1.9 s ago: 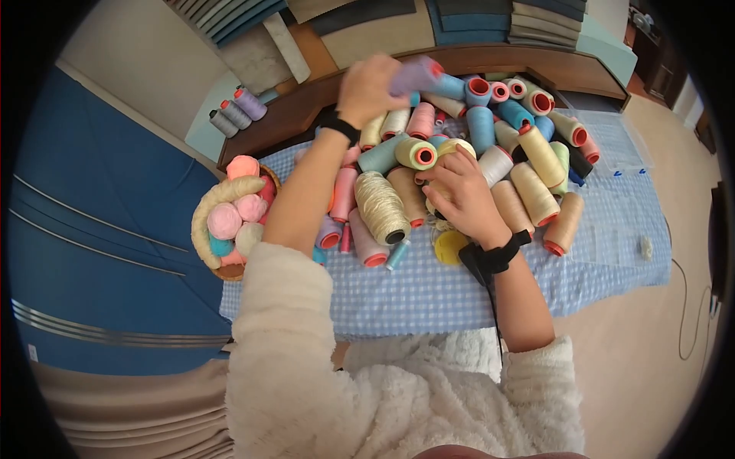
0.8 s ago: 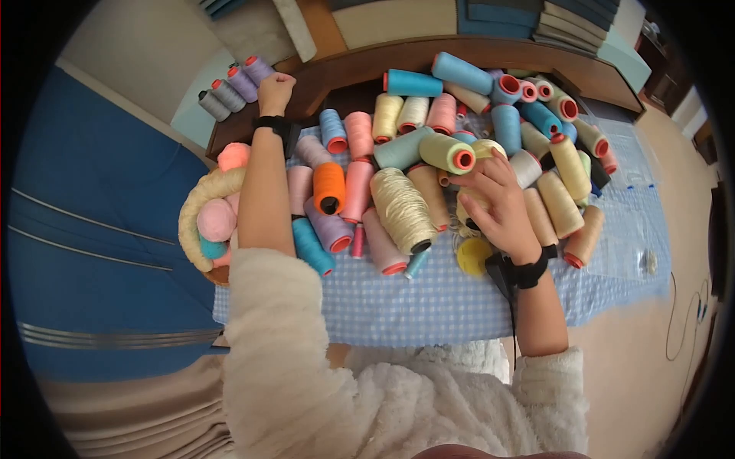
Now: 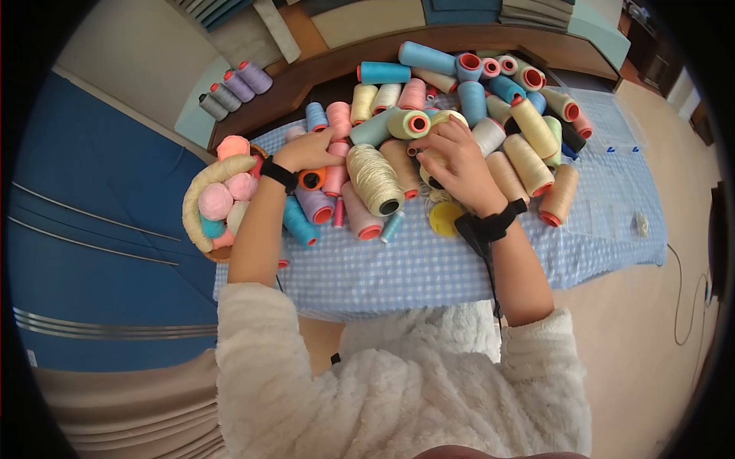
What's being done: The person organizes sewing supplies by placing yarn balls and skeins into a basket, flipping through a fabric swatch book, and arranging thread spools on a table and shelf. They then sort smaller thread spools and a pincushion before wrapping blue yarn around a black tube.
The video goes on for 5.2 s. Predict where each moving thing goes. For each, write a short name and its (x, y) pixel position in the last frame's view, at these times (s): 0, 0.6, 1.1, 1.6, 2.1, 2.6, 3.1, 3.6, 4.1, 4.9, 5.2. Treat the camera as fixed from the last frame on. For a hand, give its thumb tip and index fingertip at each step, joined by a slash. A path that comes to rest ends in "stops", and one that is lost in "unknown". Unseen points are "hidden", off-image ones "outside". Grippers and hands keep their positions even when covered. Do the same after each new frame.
pale pink thread cone: (359, 212) (360, 214) (308, 154) (345, 147) (280, 74) (273, 67) (290, 55) stops
purple thread cone: (315, 203) (315, 203) (315, 203) (315, 203) (315, 203) (315, 203) (315, 203) (315, 203) (315, 203) (329, 242) (259, 92)
left hand: (347, 159)/(337, 141) (362, 230)/(361, 208) (284, 176)/(294, 145) (343, 164)/(338, 127) (288, 75)/(268, 67) (283, 77)/(272, 79) (291, 74)/(281, 68) (304, 179)/(300, 167) (253, 192)/(254, 181) (314, 252)/(324, 225) (270, 90)/(250, 88)

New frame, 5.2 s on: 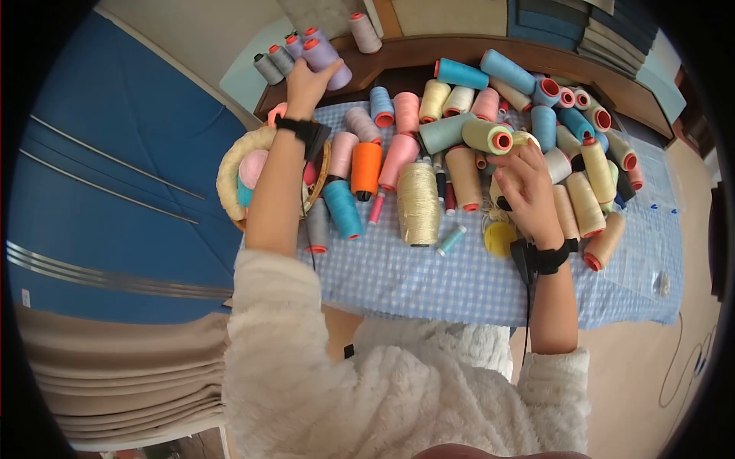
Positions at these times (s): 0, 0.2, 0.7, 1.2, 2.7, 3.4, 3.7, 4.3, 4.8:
pale pink thread cone: (365, 32) (365, 32) (365, 32) (365, 32) (365, 32) (365, 33) (372, 34) (393, 27) (393, 28)
purple thread cone: (327, 63) (336, 52) (342, 39) stops
grey thread cone: (317, 226) (317, 226) (317, 226) (317, 226) (341, 61) (347, 57) (347, 57) (398, 58) (409, 66)
left hand: (341, 64)/(317, 57) (351, 55)/(321, 54) (352, 70)/(343, 60) (319, 242)/(301, 224) (340, 77)/(337, 68) (358, 22)/(355, 10) (368, 28)/(362, 11) (402, 30)/(368, 11) (348, 28)/(332, 10)

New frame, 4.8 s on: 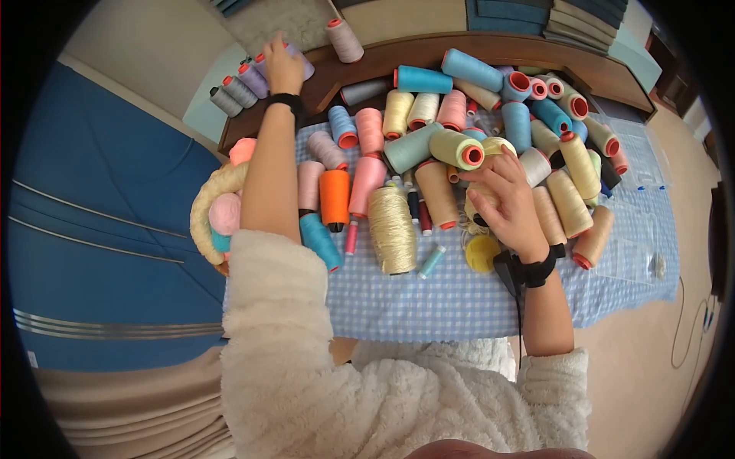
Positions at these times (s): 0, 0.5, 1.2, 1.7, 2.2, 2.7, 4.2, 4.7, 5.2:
purple thread cone: (263, 65) (263, 65) (279, 70) (301, 60) stops
lavender thread cone: (254, 80) (254, 80) (254, 80) (254, 80) (254, 80) (261, 79) (279, 68) stops
purple thread cone: (297, 62) (324, 50) stops
grey thread cone: (365, 92) (365, 92) (365, 92) (365, 92) (365, 92) (365, 92) (365, 92) (378, 85) (388, 90)
left hand: (298, 48)/(279, 32) (322, 40)/(310, 27) (284, 63)/(264, 50) (301, 47)/(284, 39) (283, 65)/(264, 52) (264, 73)/(250, 63) (370, 98)/(361, 88) (373, 84)/(370, 85) (389, 89)/(390, 95)

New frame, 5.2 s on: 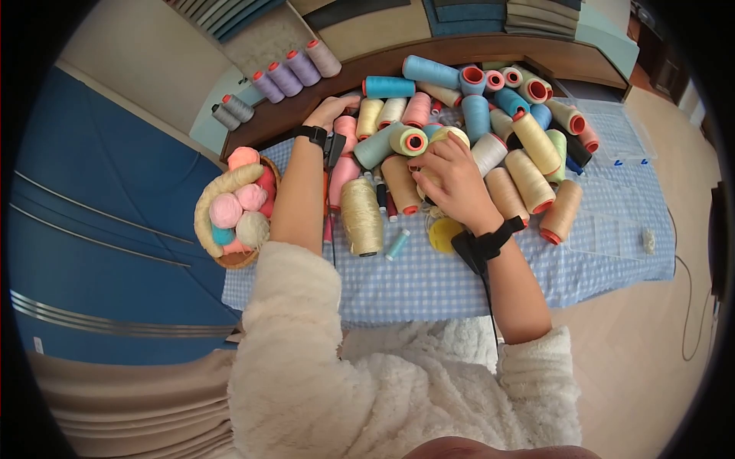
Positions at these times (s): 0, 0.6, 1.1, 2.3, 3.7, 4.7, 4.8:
grey thread cone: (349, 98) (336, 142) (276, 97) (246, 94) (253, 96) stops
left hand: (359, 97)/(361, 103) (333, 158)/(318, 139) (289, 101)/(275, 98) (265, 85)/(258, 82) (345, 177)/(342, 155) (360, 173)/(353, 177) (355, 168)/(350, 169)

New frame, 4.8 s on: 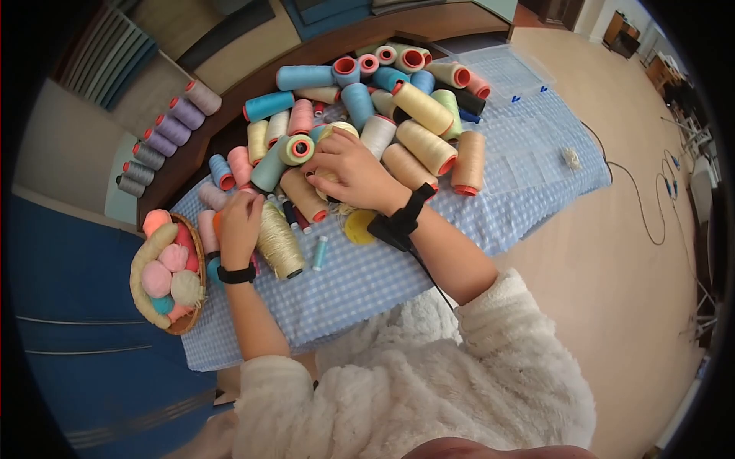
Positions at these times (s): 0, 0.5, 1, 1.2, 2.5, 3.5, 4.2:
light blue thread cone: (346, 71) (346, 71) (346, 71) (346, 71) (361, 68) (293, 31) (228, 77)
left hand: (255, 195)/(251, 198) (350, 169)/(352, 126) (489, 181)/(493, 144) (498, 138)/(497, 109) (348, 87)/(355, 61) (284, 30)/(284, 37) (230, 80)/(215, 84)

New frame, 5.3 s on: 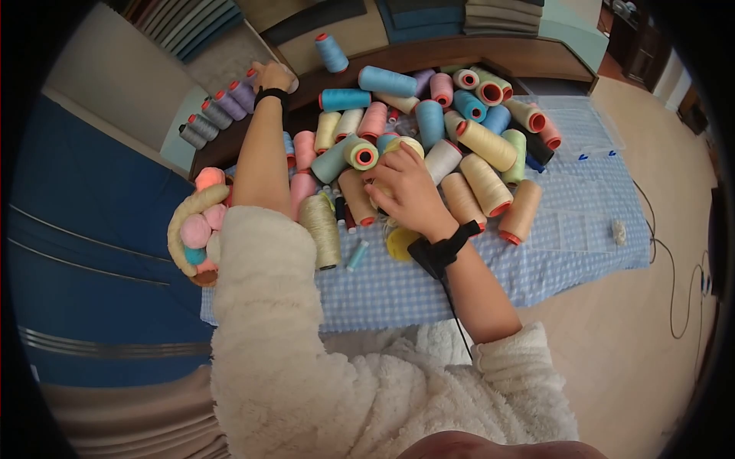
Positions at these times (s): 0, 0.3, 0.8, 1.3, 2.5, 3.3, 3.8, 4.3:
pale pink thread cone: (284, 78) (334, 43) (374, 41) (371, 41) (371, 41) (373, 46) (296, 19) (292, 73)
purple thread cone: (254, 78) (254, 78) (254, 78) hidden (269, 88) (260, 81) stops
left hand: (290, 74)/(272, 64) (336, 34)/(320, 24) (373, 41)/(359, 16) (274, 72)/(259, 55) (266, 68)/(267, 50) (376, 44)/(377, 27) (292, 22)/(278, 12) (285, 65)/(288, 49)

